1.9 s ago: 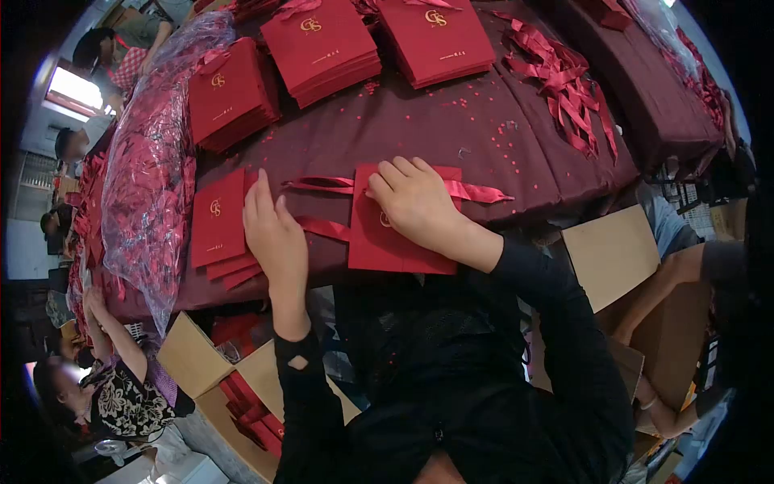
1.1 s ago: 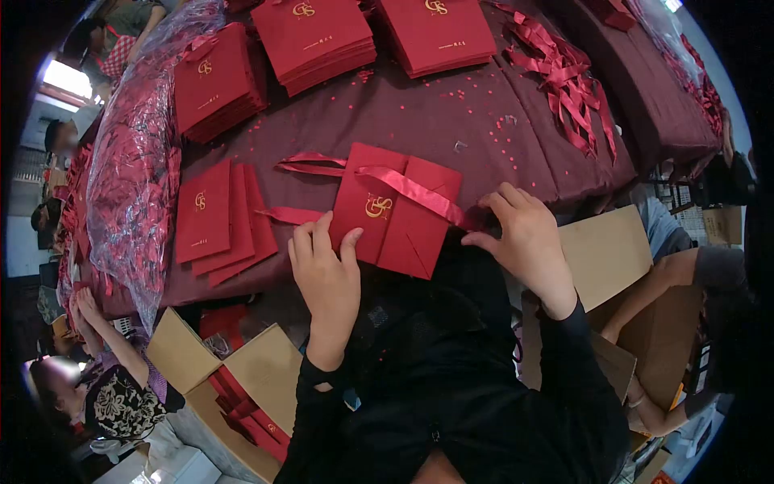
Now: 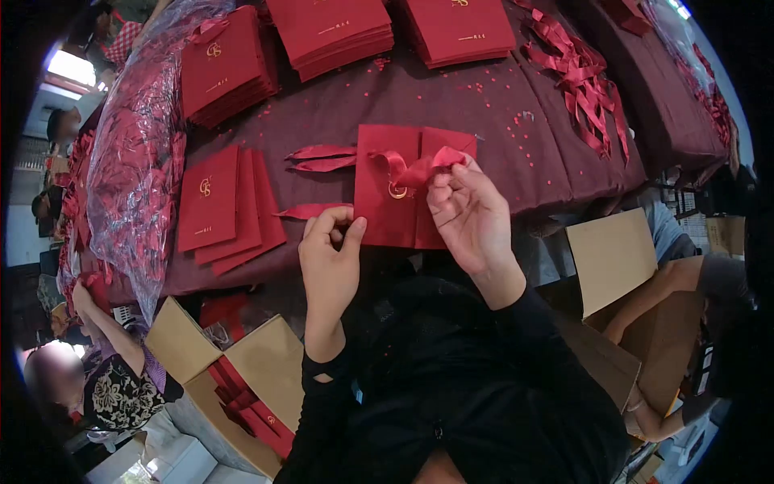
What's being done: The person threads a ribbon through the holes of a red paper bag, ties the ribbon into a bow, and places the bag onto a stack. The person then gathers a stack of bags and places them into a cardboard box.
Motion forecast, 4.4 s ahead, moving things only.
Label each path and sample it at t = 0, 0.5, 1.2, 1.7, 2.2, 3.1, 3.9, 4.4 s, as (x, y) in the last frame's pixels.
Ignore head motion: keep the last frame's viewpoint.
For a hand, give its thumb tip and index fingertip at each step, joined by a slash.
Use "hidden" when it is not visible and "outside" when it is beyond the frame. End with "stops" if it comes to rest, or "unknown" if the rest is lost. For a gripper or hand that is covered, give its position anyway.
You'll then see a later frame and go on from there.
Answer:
red paper bag with gold logo: (411, 190) (413, 182) (415, 178) (421, 174) (431, 171) (439, 179) (461, 14) hidden
red satin ribbon: (417, 172) (397, 193) (385, 197) (384, 197) (399, 190) (383, 206) hidden hidden
stack of red paper bags with ribbon handles: (460, 22) (460, 22) (460, 22) (460, 22) (460, 22) (460, 22) (459, 21) (493, 56)
left hand: (358, 219)/(352, 215) (364, 226)/(358, 218) (366, 230)/(360, 219) (378, 230)/(371, 219) (381, 235)/(382, 218) (279, 262)/(275, 257) (464, 55)/(428, 18) (501, 127)/(472, 76)
right hand: (458, 166)/(452, 154) (405, 222)/(403, 214) (386, 223)/(393, 215) (389, 215)/(398, 206) (398, 229)/(409, 208) (431, 242)/(426, 213) outside (506, 40)/(506, 25)

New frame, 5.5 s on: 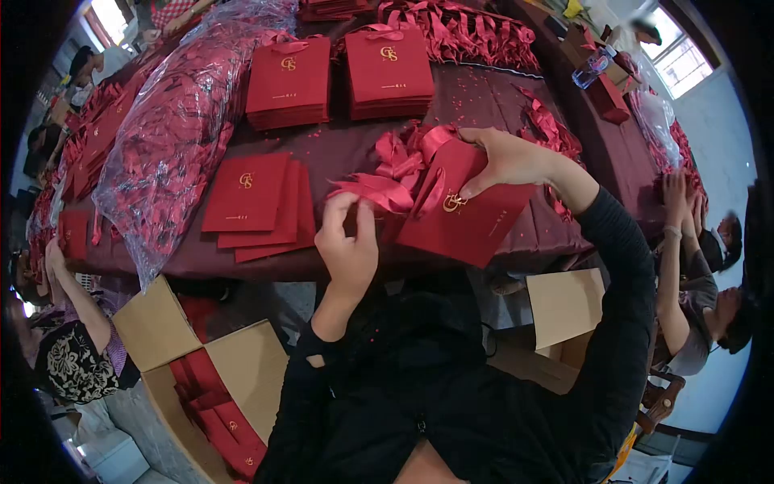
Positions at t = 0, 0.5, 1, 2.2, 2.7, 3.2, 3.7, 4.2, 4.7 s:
stack of red paper bags with ribbon handles: (462, 203) (436, 181) (431, 178) (419, 177) (402, 178) (408, 184) (438, 203) (420, 184) (416, 191)
left hand: (370, 204)/(363, 198) (416, 247)/(410, 220) (367, 221)/(323, 190) (350, 217)/(384, 198) (356, 215)/(354, 193) (389, 225)/(370, 191) (416, 236)/(421, 190) (428, 220)/(386, 161) (414, 216)/(379, 182)
right hand: (466, 198)/(448, 151) (455, 188)/(445, 137) (443, 187)/(448, 143) (454, 213)/(495, 168) (456, 204)/(465, 186) (444, 201)/(472, 176) (463, 235)/(468, 133) (445, 230)/(431, 202) (442, 214)/(418, 199)

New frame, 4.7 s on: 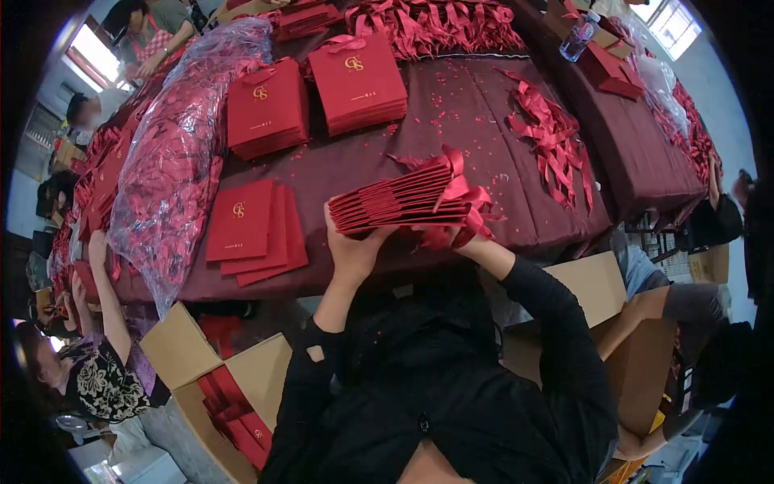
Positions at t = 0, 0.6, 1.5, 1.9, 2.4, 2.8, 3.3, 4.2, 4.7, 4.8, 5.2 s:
stack of red paper bags with ribbon handles: (397, 201) (490, 88) (457, 81) (460, 85) (453, 83) (451, 79) (457, 76) (419, 161) (409, 201) (405, 204) (411, 209)
left hand: (395, 227)/(357, 197) (440, 215)/(413, 182) (437, 217)/(423, 194) (428, 207)/(413, 177) (384, 123)/(376, 91) (395, 107)/(388, 87) (454, 106)/(437, 92) (391, 214)/(359, 163) (403, 227)/(369, 170) (397, 237)/(360, 184) (401, 245)/(380, 197)
right hand: (421, 222)/(399, 208) (500, 72)/(491, 73) (454, 67)/(437, 32) (453, 43)/(455, 14) (456, 112)/(446, 74) (455, 100)/(445, 75) (462, 76)/(471, 81) (451, 200)/(478, 102) (439, 216)/(436, 181) (433, 219)/(446, 156) (442, 246)/(466, 158)

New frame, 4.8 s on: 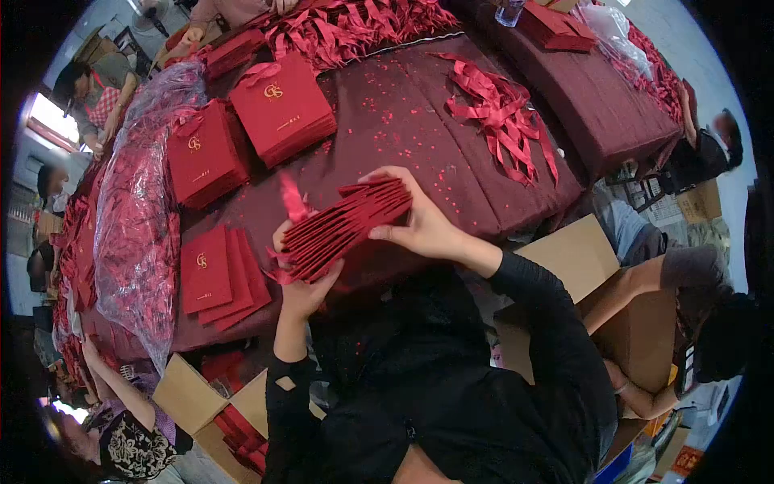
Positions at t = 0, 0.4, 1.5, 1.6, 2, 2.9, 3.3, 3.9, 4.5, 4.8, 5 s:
red paper bag with gold logo: hidden hidden hidden hidden hidden (390, 83) (397, 20) (381, 70) hidden hidden hidden
stack of red paper bags with ribbon handles: (342, 227) (350, 230) (376, 266) (376, 266) (417, 104) (387, 86) (387, 86) (387, 86) (377, 74) (387, 55) (392, 65)
left hand: (343, 261)/(294, 218) (354, 265)/(320, 224) (351, 266)/(344, 235) (352, 264)/(345, 235) (300, 222)/(301, 206) (377, 130)/(356, 107) (384, 115)/(377, 88) (388, 118)/(384, 103) (381, 116)/(369, 97) (379, 112)/(353, 83) (376, 115)/(344, 83)
right hand: (369, 240)/(369, 171) (380, 269)/(392, 167) (388, 249)/(378, 232) (392, 250)/(383, 235) (439, 101)/(426, 103) (427, 84)/(432, 99) (445, 42)/(445, 47) (416, 79)/(421, 84) (405, 70)/(410, 66) (429, 43)/(430, 34) (432, 62)/(430, 53)

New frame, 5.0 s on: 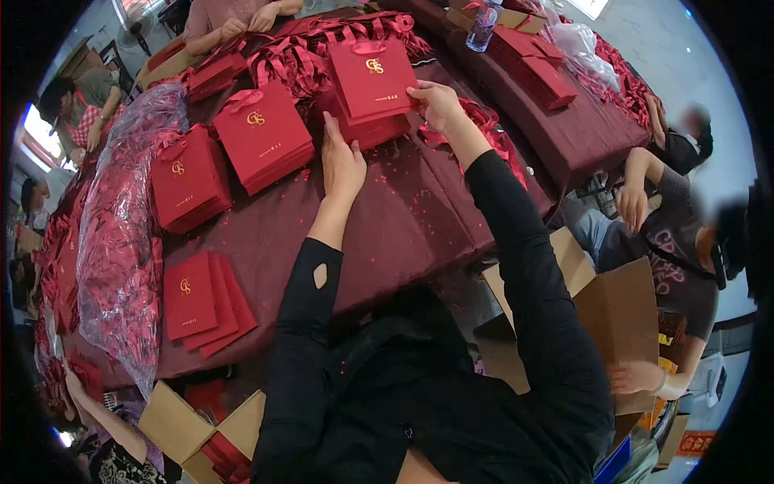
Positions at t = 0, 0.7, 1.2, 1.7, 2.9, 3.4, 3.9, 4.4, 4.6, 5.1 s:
stack of red paper bags with ribbon handles: (370, 94) (366, 108) stops
red paper bag with gold logo: (189, 296) (189, 296) (189, 296) (189, 296) (189, 296) (254, 279) (362, 271) (353, 271) (354, 276) (354, 281)
left hand: (353, 142)/(324, 112) (347, 131)/(323, 114) (342, 132)/(319, 124) (342, 134)/(319, 124) (312, 234)/(267, 200) (283, 313)/(268, 301) (346, 262)/(314, 237) (339, 266)/(312, 235) (340, 270)/(311, 241) (342, 272)/(308, 246)
right hand: (407, 90)/(405, 81) (398, 112)/(395, 106) (391, 110)/(385, 100) (393, 122)/(392, 98) (405, 145)/(408, 116) (324, 256)/(317, 248) (355, 231)/(340, 206) (440, 137)/(446, 127) (427, 129)/(433, 124) outside

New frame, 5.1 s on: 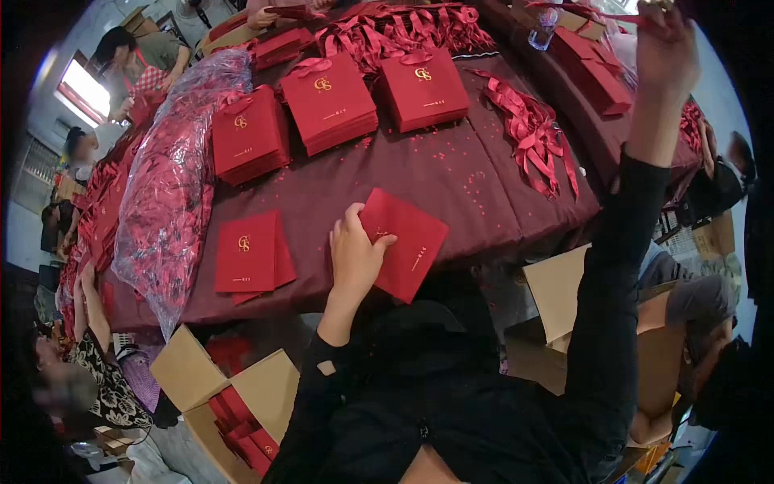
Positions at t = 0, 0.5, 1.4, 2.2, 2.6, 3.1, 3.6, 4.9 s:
red paper bag with gold logo: (400, 244) (380, 221) (380, 221) (388, 223) (378, 224) (388, 246) (392, 247) (394, 244)
red satin ribbon: (599, 13) (452, 208) (415, 193) (416, 186) (450, 235) (454, 243) (455, 244) (382, 214)
left hand: (389, 236)/(360, 206) (341, 168)/(307, 151) (302, 122)/(282, 116) (368, 211)/(344, 194) (351, 216)/(338, 212) (357, 237)/(354, 218) (364, 238)/(359, 217) (355, 223)/(360, 209)

